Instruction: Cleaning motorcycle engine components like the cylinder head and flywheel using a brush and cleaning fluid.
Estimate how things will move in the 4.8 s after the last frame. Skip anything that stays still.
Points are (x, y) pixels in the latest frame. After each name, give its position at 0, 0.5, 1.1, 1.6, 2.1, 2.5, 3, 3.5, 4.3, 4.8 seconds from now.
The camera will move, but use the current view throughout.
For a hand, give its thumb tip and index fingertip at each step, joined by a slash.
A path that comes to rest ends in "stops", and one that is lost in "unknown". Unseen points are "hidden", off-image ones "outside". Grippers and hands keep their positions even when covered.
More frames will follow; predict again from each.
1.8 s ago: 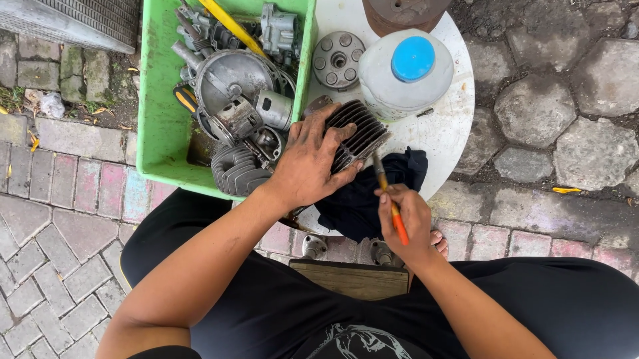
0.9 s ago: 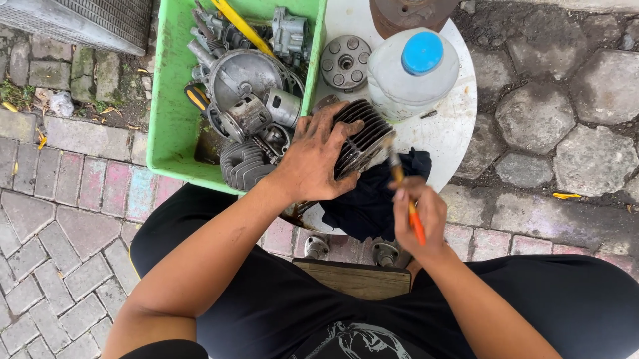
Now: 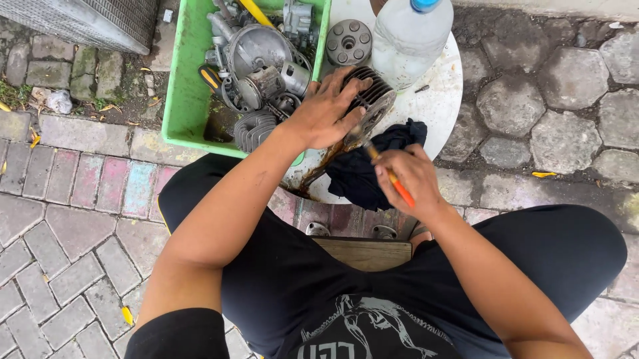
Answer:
dark finned engine cylinder: (361, 98) (360, 106) (373, 105) (365, 101) (367, 98) stops
orange-tipped paintbrush: (385, 170) (393, 169) (451, 121) (426, 93) (421, 91) (413, 96) (409, 110) (405, 111) (407, 98) (412, 97)
left hand: (365, 114)/(367, 90) (372, 134)/(362, 85) (356, 131)/(381, 90) (349, 131)/(348, 71) (351, 130)/(349, 68) (354, 127)/(348, 69) stops
right hand: (379, 167)/(380, 168) (387, 169)/(388, 174) (437, 124)/(436, 117) (409, 101)/(402, 93) (411, 86)/(415, 96) (399, 91)/(405, 108) (399, 104)/(416, 117) (394, 105)/(401, 117) (397, 87)/(402, 101) (404, 91)/(402, 98)

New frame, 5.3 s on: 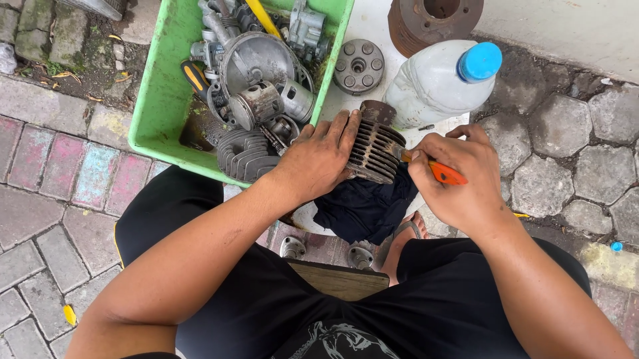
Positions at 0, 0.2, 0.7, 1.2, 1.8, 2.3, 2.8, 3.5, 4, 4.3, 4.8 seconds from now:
dark finned engine cylinder: (372, 146) (373, 146) (372, 148) (367, 157) (375, 151) (371, 149) (355, 147) stops
orange-tipped paintbrush: (427, 165) (429, 159) (428, 153) (408, 167) (421, 164) (428, 151) (428, 167) (425, 166) (426, 164) (431, 167) (405, 154)
left hand: (349, 170)/(356, 113) (349, 169)/(357, 113) (348, 171)/(354, 114) (349, 174)/(350, 125) (357, 172)/(366, 117) (356, 153)/(367, 121) (341, 164)/(343, 122) (347, 174)/(343, 117) stops
right hand: (418, 154)/(418, 165) (419, 146)/(414, 154) (418, 142)/(422, 156) (397, 165)/(401, 172) (400, 152)/(419, 172) (410, 142)/(419, 160) (410, 147)/(404, 162) (415, 150)/(410, 167) (417, 148)/(410, 162) (420, 147)/(412, 160) (394, 134)/(385, 148)

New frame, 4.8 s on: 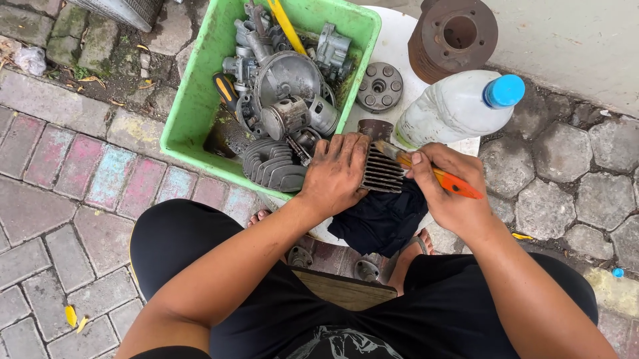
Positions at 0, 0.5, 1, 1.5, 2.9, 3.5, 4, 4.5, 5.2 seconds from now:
dark finned engine cylinder: (375, 162) (377, 163) (391, 156) (387, 161) (380, 165) (386, 167) (382, 174) (382, 169) (379, 167)
orange-tipped paintbrush: (427, 171) (441, 182) (466, 197) (468, 198) (458, 214) (454, 208) (415, 231) (425, 222) (400, 226)
left hand: (363, 190)/(367, 137) (364, 190)/(368, 139) (383, 184)/(380, 127) (393, 193)/(374, 136) (367, 209)/(402, 136) (398, 210)/(408, 135) (364, 209)/(415, 152) (365, 205)/(408, 142) (362, 204)/(403, 142)
right hand: (418, 152)/(408, 165) (434, 167)/(426, 184) (445, 182)/(442, 195) (452, 187)/(448, 198) (437, 206)/(438, 206) (434, 199)/(436, 200) (401, 228)/(403, 232) (410, 211)/(411, 213) (389, 218)/(394, 225)

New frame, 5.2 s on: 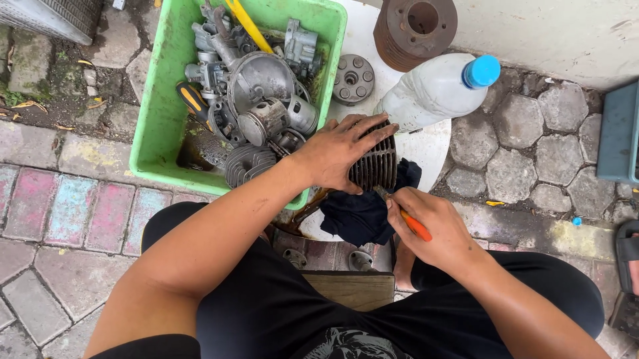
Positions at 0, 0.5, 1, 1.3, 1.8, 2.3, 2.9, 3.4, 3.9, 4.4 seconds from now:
dark finned engine cylinder: (370, 158) (371, 158) (370, 157) (370, 159) (369, 162) (369, 166) (371, 182) (368, 184) (368, 166) (366, 162)
orange-tipped paintbrush: (402, 212) (406, 205) (409, 202) (398, 211) (411, 206) (409, 269) (422, 264) (406, 256) (418, 225) (409, 230)
left hand: (358, 196)/(391, 130) (357, 197)/(393, 129) (358, 195)/(393, 128) (358, 197)/(393, 129) (359, 201)/(384, 133) (362, 203)/(381, 138) (369, 215)/(385, 151) (366, 216)/(383, 152) (368, 214)/(383, 134) (359, 202)/(381, 132)
right hand: (391, 206)/(396, 212) (392, 198)/(393, 198) (398, 189)/(395, 195) (387, 209)/(393, 213) (394, 206)/(402, 202) (396, 256)/(402, 257) (419, 265)/(416, 255) (402, 260)/(403, 250) (414, 220)/(412, 217) (402, 221)/(394, 222)

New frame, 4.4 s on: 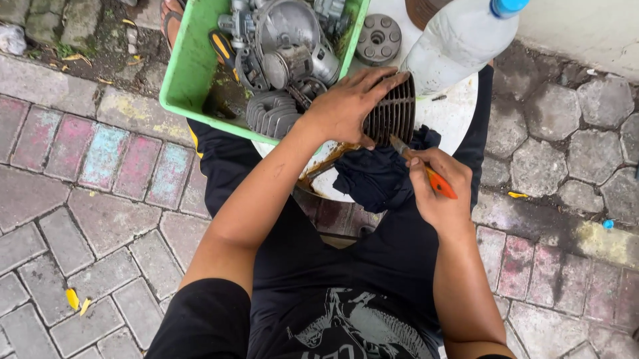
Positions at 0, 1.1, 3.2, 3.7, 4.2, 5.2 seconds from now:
orange-tipped paintbrush: (422, 167) (426, 157) (357, 62) (366, 43) (368, 39) (365, 44)
plastic bottle with blue cap: (461, 42) (461, 42) (444, 63) (451, 99) (463, 162) (525, 138)
left hand: (375, 153)/(403, 76) (375, 152)/(405, 75) (350, 81)/(359, 75) (353, 70)/(363, 73) stops
right hand: (416, 156)/(408, 159) (421, 154)/(420, 145) (453, 43)/(455, 33) unknown

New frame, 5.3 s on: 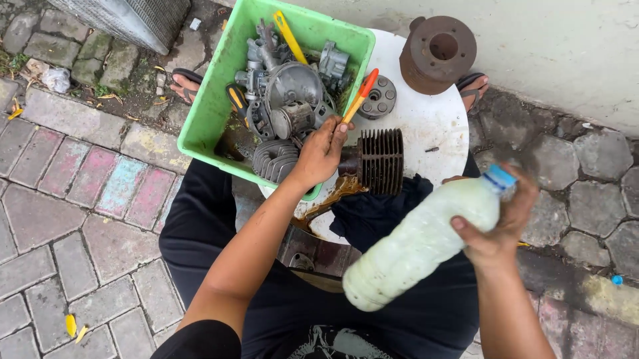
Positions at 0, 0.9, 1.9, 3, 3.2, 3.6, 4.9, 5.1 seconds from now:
orange-tipped paintbrush: (354, 107) (358, 110) (359, 108) (353, 100) (350, 100) (347, 96) (231, 83) (340, 90)
plastic bottle with blue cap: (424, 239) (435, 236) (434, 225) (502, 227) (508, 227) (473, 204) (323, 110) (428, 110)
left hand: (344, 127)/(352, 129) (346, 130)/(354, 131) (346, 127)/(353, 129) (333, 119)/(350, 121) (332, 120)/(349, 123) (336, 119)/(348, 125) (337, 123)/(279, 76) (404, 146)/(354, 109)
right hand: (456, 220)/(508, 171) (454, 217)/(497, 160) (459, 201)/(496, 142) unknown

